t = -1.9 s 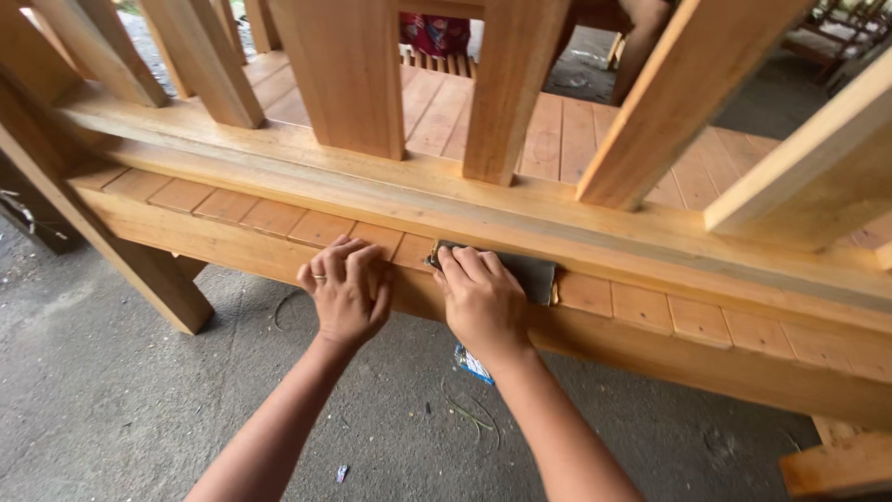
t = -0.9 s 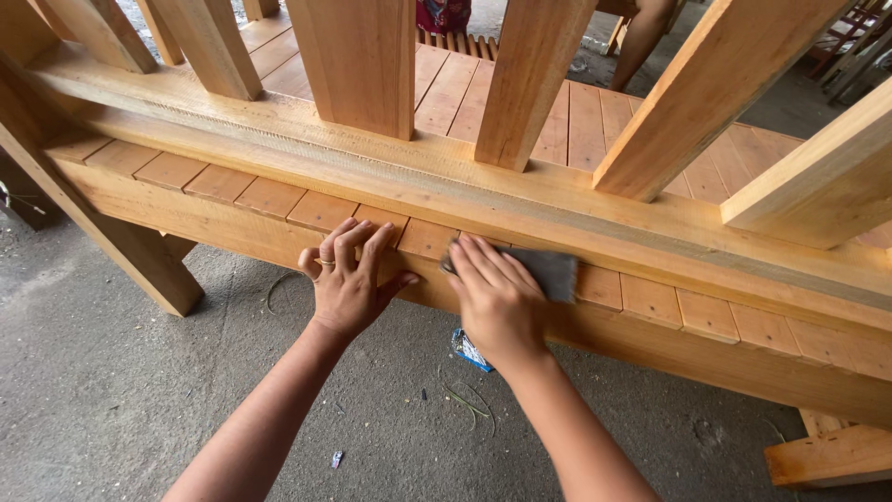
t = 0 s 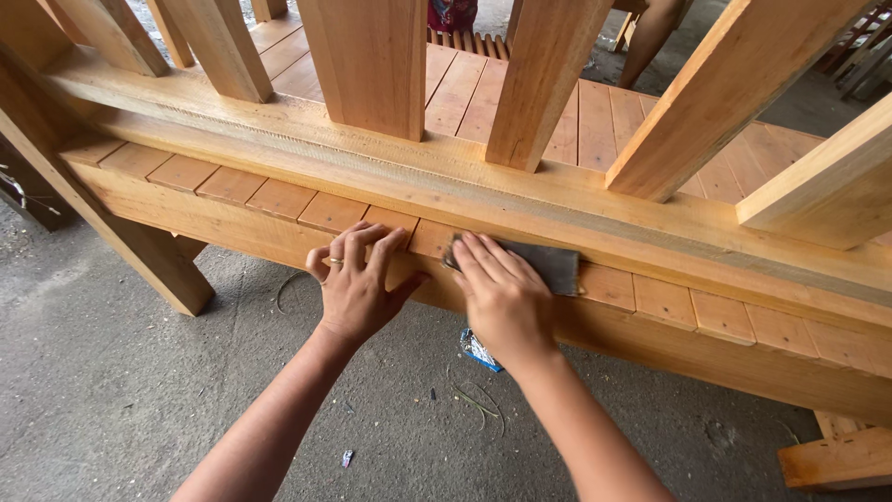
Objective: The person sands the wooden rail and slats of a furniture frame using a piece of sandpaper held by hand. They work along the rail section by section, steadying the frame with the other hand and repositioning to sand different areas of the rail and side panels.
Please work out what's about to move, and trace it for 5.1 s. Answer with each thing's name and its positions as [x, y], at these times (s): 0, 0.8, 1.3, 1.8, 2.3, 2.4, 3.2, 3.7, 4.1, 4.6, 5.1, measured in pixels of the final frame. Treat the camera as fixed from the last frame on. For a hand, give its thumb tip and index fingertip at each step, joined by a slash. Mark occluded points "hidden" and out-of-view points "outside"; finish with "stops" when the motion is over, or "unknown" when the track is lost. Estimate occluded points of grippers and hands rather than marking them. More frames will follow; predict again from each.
dark folded sandpaper: [519, 265] [519, 260] [529, 267] [585, 288] [703, 322] [651, 308] [698, 307] [715, 313] [708, 302] [580, 277] [696, 315]
left hand: [425, 278]/[403, 231] [447, 280]/[440, 225] [452, 283]/[443, 228] [458, 283]/[443, 226] [462, 282]/[449, 225] [465, 280]/[452, 225] [489, 283]/[479, 229] [499, 282]/[487, 230] [499, 282]/[489, 231] [505, 286]/[495, 234] [506, 291]/[500, 239]
right hand: [461, 274]/[462, 246] [463, 266]/[464, 239] [479, 277]/[475, 252] [524, 288]/[522, 263] [636, 302]/[635, 287] [593, 298]/[591, 279] [648, 304]/[639, 290] [662, 304]/[657, 287] [657, 303]/[653, 287] [538, 284]/[537, 266] [636, 307]/[636, 293]

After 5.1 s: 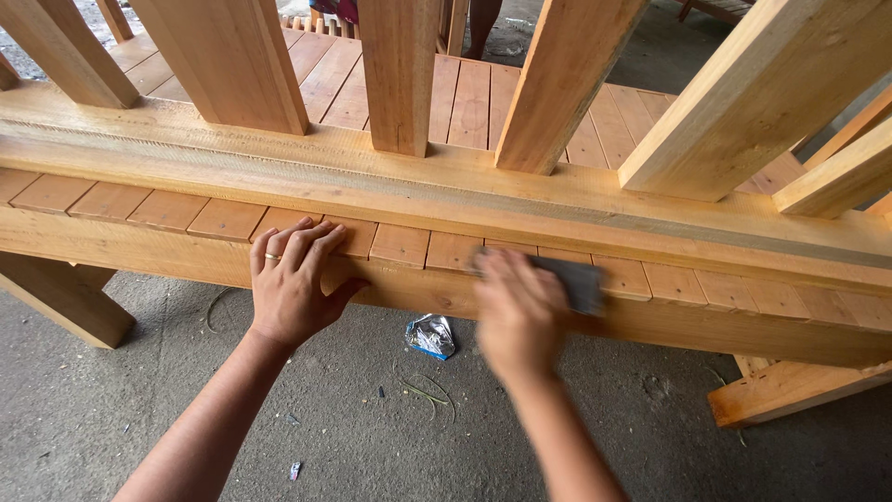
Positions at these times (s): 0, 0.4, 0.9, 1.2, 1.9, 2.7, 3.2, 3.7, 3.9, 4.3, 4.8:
dark folded sandpaper: [541, 279] [596, 299] [168, 303] [310, 262] [280, 264] [241, 250] [289, 236] [306, 224] [324, 231] stops
left hand: [364, 282]/[343, 228] [317, 299]/[305, 266] [218, 324]/[189, 279] [298, 322]/[253, 258] [279, 269]/[289, 230] [303, 240]/[313, 218] [319, 256]/[332, 235] [349, 239]/[360, 213] [362, 245]/[368, 219] [347, 241]/[357, 221] [380, 246]/[385, 224]
right hand: [487, 280]/[487, 265] [538, 295]/[532, 281] [201, 315]/[185, 299] [338, 223]/[310, 219] [428, 256]/[422, 248] [435, 251]/[432, 248] [437, 247]/[435, 244] [446, 248]/[443, 243] stops

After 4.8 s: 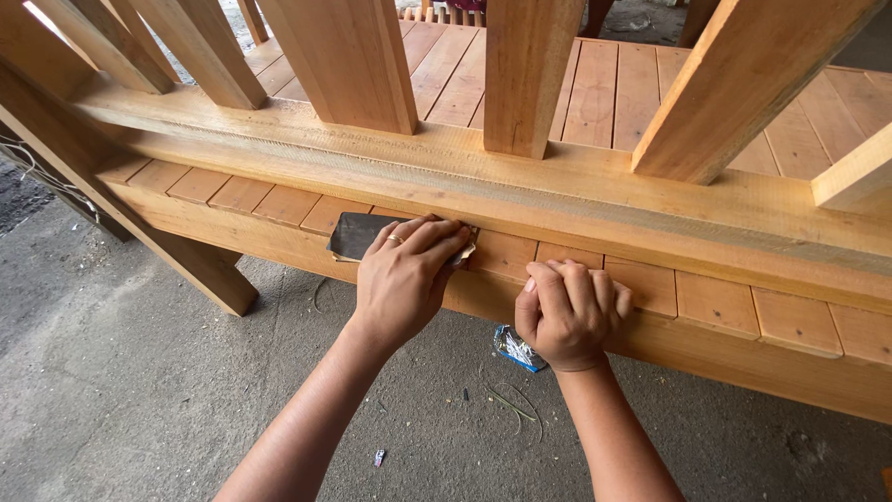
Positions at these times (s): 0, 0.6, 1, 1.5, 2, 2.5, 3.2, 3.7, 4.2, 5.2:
dark folded sandpaper: [399, 241] [401, 249] [411, 241] [404, 259] [375, 280] [370, 243] [386, 241] [375, 258] [386, 272] [497, 294]
left hand: [458, 260]/[466, 234] [464, 261]/[474, 239] [468, 259]/[478, 240] [471, 267]/[478, 246] [430, 295]/[445, 279] [432, 254]/[440, 233] [442, 254]/[456, 237] [411, 269]/[409, 232] [415, 279]/[443, 258] [509, 329]/[550, 321]
right hand: [538, 275]/[534, 268] [544, 275]/[541, 268] [548, 275]/[544, 268] [547, 278]/[543, 274] [551, 285]/[548, 283] [551, 276]/[548, 272] [559, 279]/[555, 276] [630, 288]/[633, 269] [603, 292]/[609, 273] [683, 338]/[694, 289]

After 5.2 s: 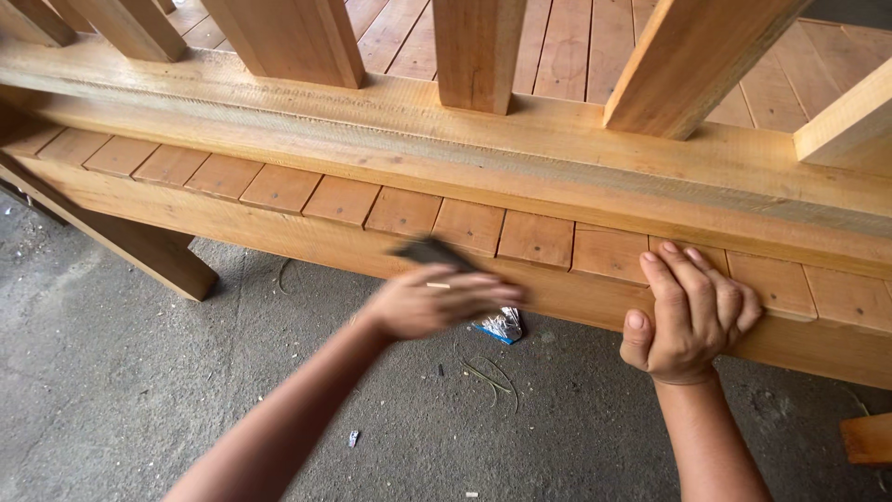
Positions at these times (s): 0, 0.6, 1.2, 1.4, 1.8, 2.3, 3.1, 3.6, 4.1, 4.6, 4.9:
dark folded sandpaper: [449, 268] [473, 280] [455, 265] [351, 263] [522, 287] [419, 254] [584, 285] [592, 296] [504, 268] [666, 290] [516, 266]
left hand: [463, 304]/[505, 294] [486, 313]/[526, 318] [468, 303]/[514, 307] [386, 293]/[415, 279] [555, 327]/[591, 313] [456, 285]/[479, 269] [623, 328]/[669, 306] [625, 318]/[692, 320] [540, 302]/[590, 301] [723, 345]/[784, 323] [567, 315]/[608, 299]
right hand: [637, 307]/[650, 254] [649, 310]/[658, 259] [645, 302]/[656, 257] [642, 297]/[655, 261] [645, 294]/[652, 268] [645, 295]/[655, 263] [667, 322]/[667, 273] [838, 321]/[823, 282] [833, 332]/[812, 305] [841, 321]/[821, 293] [837, 332]/[815, 308]

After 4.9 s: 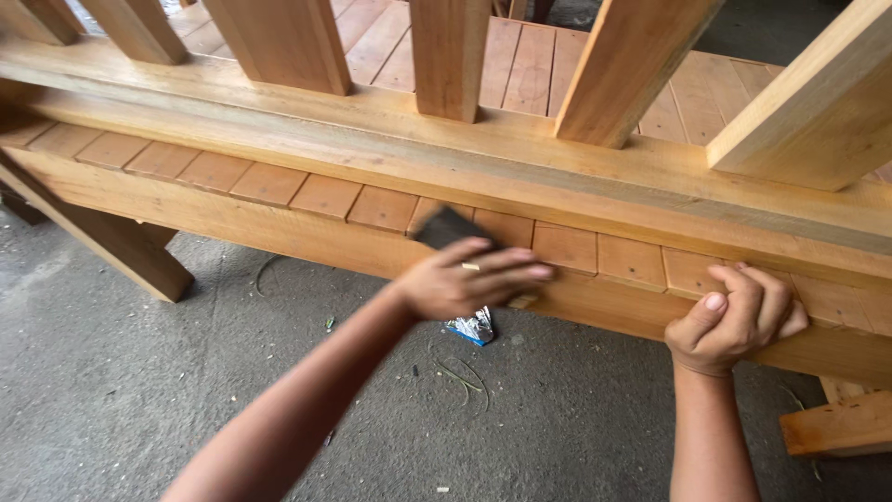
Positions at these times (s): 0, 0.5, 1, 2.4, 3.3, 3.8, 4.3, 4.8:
dark folded sandpaper: [468, 248] [319, 278] [351, 265] [194, 210] [175, 205] [97, 179] [140, 189] [276, 215]
left hand: [512, 292]/[543, 275] [308, 265]/[313, 242] [132, 252]/[126, 220] [62, 261]/[55, 241] [67, 267]/[62, 249] [40, 257]/[32, 238] [18, 259]/[7, 239] [32, 265]/[26, 245]
right hand: [720, 298]/[708, 282] [366, 376]/[375, 309] [374, 289]/[328, 260] [215, 255]/[174, 214] [206, 246]/[154, 210] [148, 229]/[88, 182] [175, 239]/[124, 192] [282, 260]/[249, 206]

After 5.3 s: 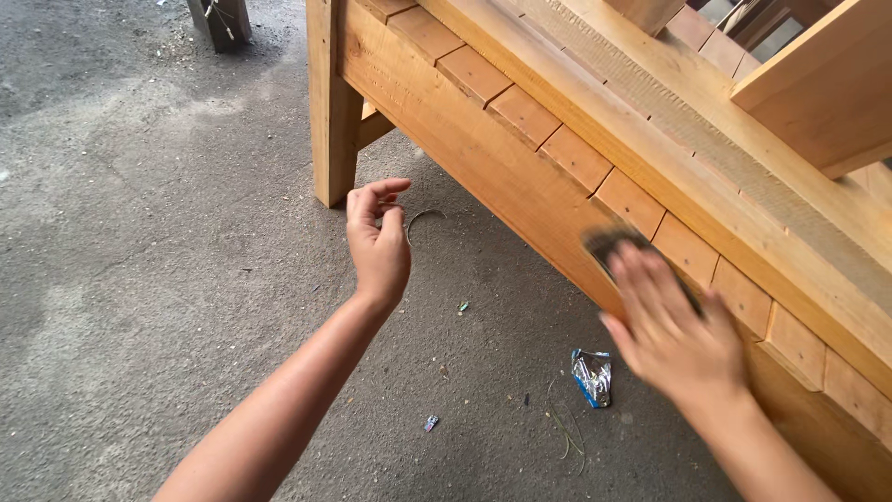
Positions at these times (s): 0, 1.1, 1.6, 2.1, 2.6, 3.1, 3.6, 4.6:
dark folded sandpaper: [634, 265] [644, 305] [509, 207] [643, 327] [653, 363] [537, 220] [580, 234] [586, 282]
left hand: [391, 204]/[402, 185] [399, 224]/[412, 205] [433, 235]/[447, 219] [426, 234]/[442, 215] [423, 236]/[439, 218] [425, 238]/[437, 221] [388, 230]/[402, 209] [449, 240]/[462, 208]
right hand: [607, 318]/[619, 254] [639, 346]/[635, 301] [531, 257]/[502, 212] [634, 370]/[627, 323] [666, 409]/[640, 364] [554, 271]/[530, 224] [555, 298]/[572, 227] [591, 333]/[580, 283]

